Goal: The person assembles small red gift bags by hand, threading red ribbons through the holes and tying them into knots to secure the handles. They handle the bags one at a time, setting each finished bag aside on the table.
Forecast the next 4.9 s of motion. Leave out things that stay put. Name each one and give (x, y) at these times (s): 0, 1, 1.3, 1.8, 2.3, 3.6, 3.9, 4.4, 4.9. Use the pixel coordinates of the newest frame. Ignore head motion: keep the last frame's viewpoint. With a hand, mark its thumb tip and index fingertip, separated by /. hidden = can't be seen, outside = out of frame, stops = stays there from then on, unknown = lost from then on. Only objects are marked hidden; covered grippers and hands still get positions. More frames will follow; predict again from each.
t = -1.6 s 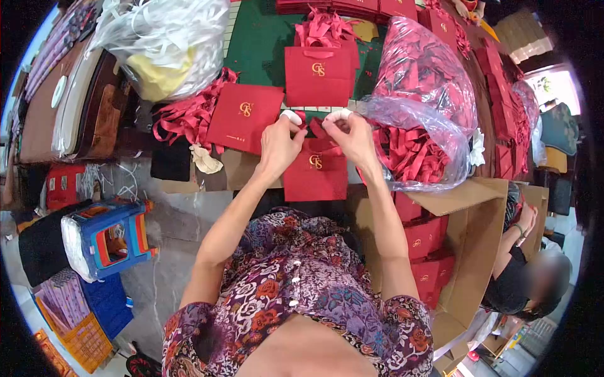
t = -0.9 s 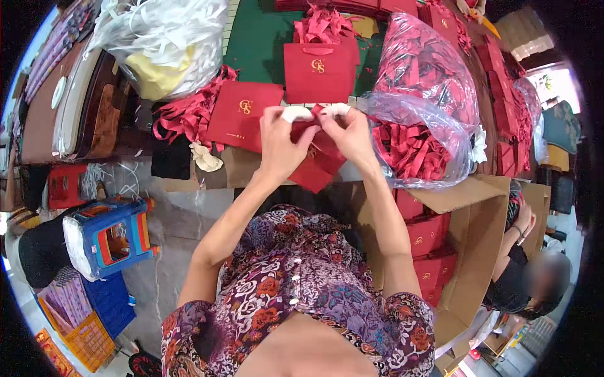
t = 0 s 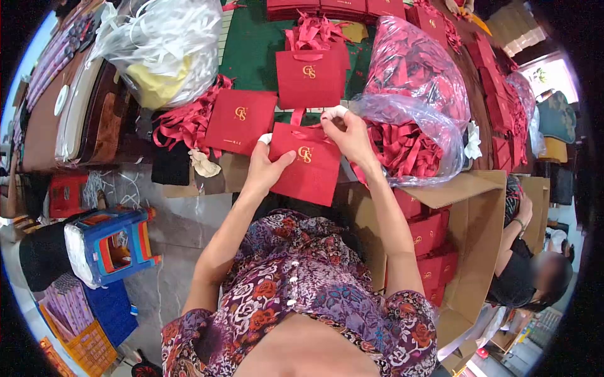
red gift bag with gold logo: (305, 164) (305, 166) (305, 74) (312, 93) stops
red gift bag with gold logo: (240, 121) (240, 121) (240, 121) (240, 121) (240, 121) (287, 170) (287, 174) (290, 175) (290, 178)
red ribbon: (359, 174) (359, 174) (359, 174) (340, 133) (316, 122) (337, 130) stops
left hand: (292, 152)/(281, 135) (289, 153)/(278, 133) (282, 65)/(271, 53) (301, 99)/(294, 82) (297, 159)/(307, 157) (286, 148)/(277, 139) (281, 149)/(281, 142) (288, 153)/(288, 144) (285, 155)/(288, 149)
right hand: (324, 122)/(325, 122) (342, 90)/(338, 84) (357, 125)/(358, 117) (340, 142)/(341, 144) (323, 140)/(332, 132) (302, 151)/(303, 143) (303, 153)/(305, 147) (303, 153)/(305, 147) (304, 157)/(306, 152)

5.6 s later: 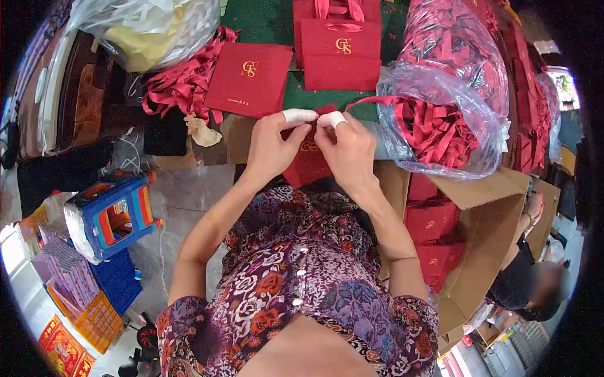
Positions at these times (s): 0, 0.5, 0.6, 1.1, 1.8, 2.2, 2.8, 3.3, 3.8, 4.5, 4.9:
red gift bag with gold logo: (308, 154) (307, 153) (307, 151) (320, 161) (321, 165) (307, 149) (295, 131) (299, 133) (288, 133) (288, 144) (297, 146)
red ribbon: (363, 101) (369, 103) (370, 102) (341, 144) (351, 148) (334, 128) (320, 119) (293, 102) (311, 114) (302, 95) (303, 93)
left hand: (307, 127)/(311, 114) (308, 125)/(305, 116) (312, 127)/(307, 117) (318, 144)/(316, 137) (321, 149)/(321, 142) (308, 121)/(304, 112) (319, 145)/(325, 139) (283, 132)/(298, 128) (270, 140)/(269, 132) (271, 117)/(269, 108) (277, 118)/(275, 113)
right hand: (322, 129)/(323, 120) (325, 128)/(327, 121) (325, 128)/(326, 121) (331, 124)/(327, 119) (325, 112)/(324, 111) (355, 128)/(355, 117) (318, 102)/(319, 107) (319, 136)/(321, 121) (300, 145)/(302, 136) (287, 120)/(289, 114) (288, 122)/(293, 118)

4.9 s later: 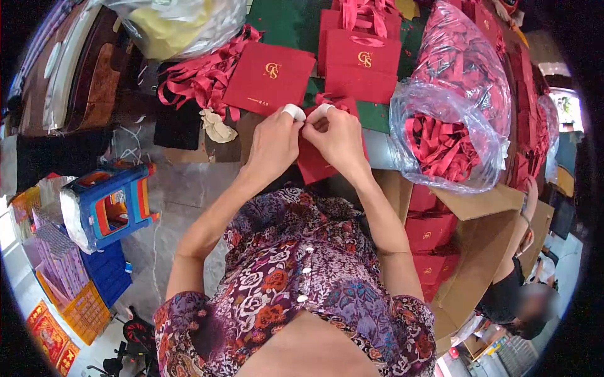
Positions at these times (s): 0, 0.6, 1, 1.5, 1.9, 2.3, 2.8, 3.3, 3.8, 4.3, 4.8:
red gift bag with gold logo: (316, 151) (318, 159) (322, 162) (327, 164) (326, 167) (329, 166) (335, 149) (330, 163) (302, 159) (322, 157) (326, 166)
red ribbon: (324, 100) (318, 143) (325, 174) (329, 165) (327, 169) (330, 170) (337, 109) (354, 91) (332, 97) (333, 103) (338, 105)
red ribbon: hidden hidden hidden hidden hidden hidden hidden hidden (416, 127) (362, 117) (388, 155)
left hand: (297, 121)/(296, 117) (302, 140)/(296, 129) (304, 142)/(302, 137) (313, 125)/(305, 122) (313, 123)/(307, 122) (319, 125)/(312, 122) (309, 153)/(299, 115) (305, 182)/(299, 146) (301, 157)/(304, 142) (353, 190)/(363, 177) (330, 136)/(326, 123)
right hand: (308, 127)/(312, 123) (318, 118)/(321, 113) (313, 129)/(315, 130) (338, 92)/(338, 93) (325, 112)/(327, 110) (325, 114)/(320, 113) (352, 91)/(345, 91) (368, 71)/(363, 67) (414, 129)/(421, 128) (370, 134)/(367, 125) (343, 152)/(339, 143)

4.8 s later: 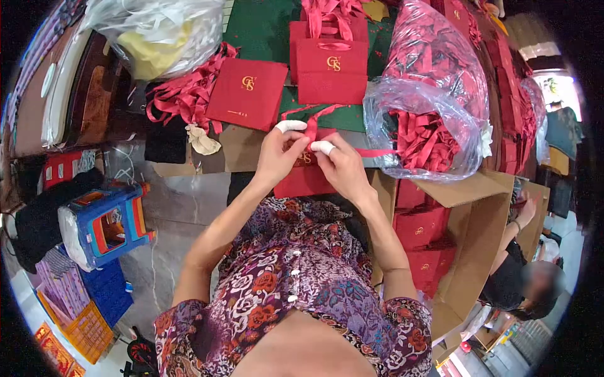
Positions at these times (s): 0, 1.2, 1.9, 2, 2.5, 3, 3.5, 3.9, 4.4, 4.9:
red gift bag with gold logo: (304, 168) (309, 163) (309, 164) (310, 165) (313, 164) (318, 162) (321, 162) (309, 155) (315, 147) (298, 134)
red ribbon: (311, 109) (312, 109) (310, 110) (310, 111) (315, 112) (299, 118) (302, 123) (291, 104) (287, 101) (283, 104)
red ribbon: (363, 152) (369, 146) (368, 143) (368, 143) (378, 153) (346, 162) (333, 160) (330, 146) (345, 139) (344, 126)
left hand: (306, 140)/(302, 128) (306, 143)/(302, 129) (307, 143)/(307, 131) (306, 143)/(309, 131) (311, 140)/(310, 129) (314, 148)/(321, 140) (320, 153)/(320, 145) (308, 129)/(304, 121) (307, 127)/(310, 113) (327, 161)/(329, 152)
right hand: (320, 153)/(315, 145) (325, 140)/(328, 135) (323, 141)/(327, 136) (324, 141)/(328, 135) (325, 138)/(328, 132) (328, 137)/(328, 131) (334, 102)/(334, 101) (360, 136)/(358, 129) (359, 151)/(368, 144) (343, 141)/(348, 143)

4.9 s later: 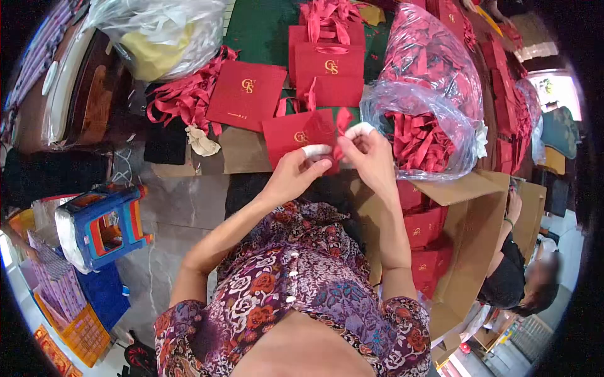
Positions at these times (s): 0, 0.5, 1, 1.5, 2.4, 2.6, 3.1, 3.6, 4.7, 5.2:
red gift bag with gold logo: (298, 139) (298, 139) (290, 148) (295, 155) (307, 162) (311, 163) (312, 160) (310, 162) (311, 161) (318, 137)
red ribbon: (342, 127) (336, 122) (334, 129) (304, 140) (322, 165) (314, 167) (312, 153) (314, 153) (315, 152) (324, 116)
left hand: (325, 161)/(327, 153) (293, 159)/(299, 155) (271, 132)/(269, 113) (275, 132)/(274, 126) (294, 145)/(288, 137) (293, 146)/(289, 141) (296, 138)/(286, 131) (305, 119)/(294, 115) (309, 124)/(305, 116) (293, 130)/(288, 108)
right hand: (341, 141)/(346, 144) (299, 161)/(296, 148) (296, 134)/(297, 128) (293, 137)/(296, 131) (307, 126)/(309, 122) (307, 135)/(309, 136) (302, 103)/(300, 106) (324, 105)/(329, 108) (318, 117)/(316, 112) (344, 92)/(340, 94)

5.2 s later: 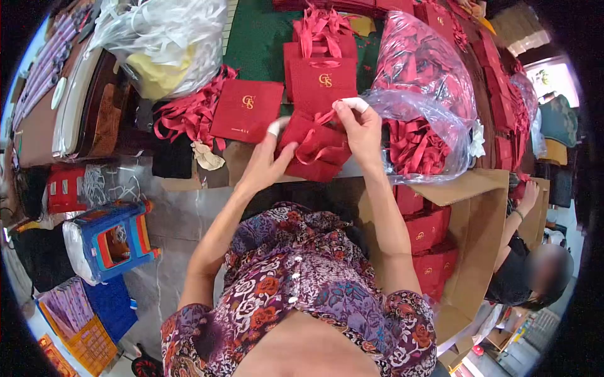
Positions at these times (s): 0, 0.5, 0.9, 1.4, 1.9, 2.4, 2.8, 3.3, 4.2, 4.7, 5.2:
red gift bag with gold logo: (315, 148) (313, 171) (328, 84) (317, 98) stops
red gift bag with gold logo: (246, 110) (246, 110) (246, 110) (259, 114) (257, 128) (283, 174) (291, 182) (292, 183) (301, 178) (304, 177) (298, 180)
red ribbon: (319, 127) (332, 103) (328, 45) hidden hidden hidden hidden hidden hidden hidden hidden
red ribbon: hidden hidden hidden hidden (405, 133) (336, 143) (322, 140) (339, 169) (310, 146) (316, 162) (315, 167)
left hand: (292, 142)/(286, 122) (294, 157)/(298, 141) (308, 77)/(304, 68) (258, 81)/(254, 64) (255, 115)/(249, 103) (276, 152)/(272, 142) (287, 162)/(282, 151) (288, 161)/(285, 151) (295, 160)/(296, 148) (297, 161)/(295, 152) (299, 164)/(299, 156)
right hand: (337, 104)/(333, 106) (352, 84)/(348, 79) (361, 122)/(369, 109) (349, 139)/(358, 123) (397, 142)/(397, 138) (319, 169)/(318, 162) (339, 135)/(348, 137) (339, 145)/(342, 142) (306, 157)/(311, 153) (316, 145)/(319, 141) (310, 156)/(308, 154)

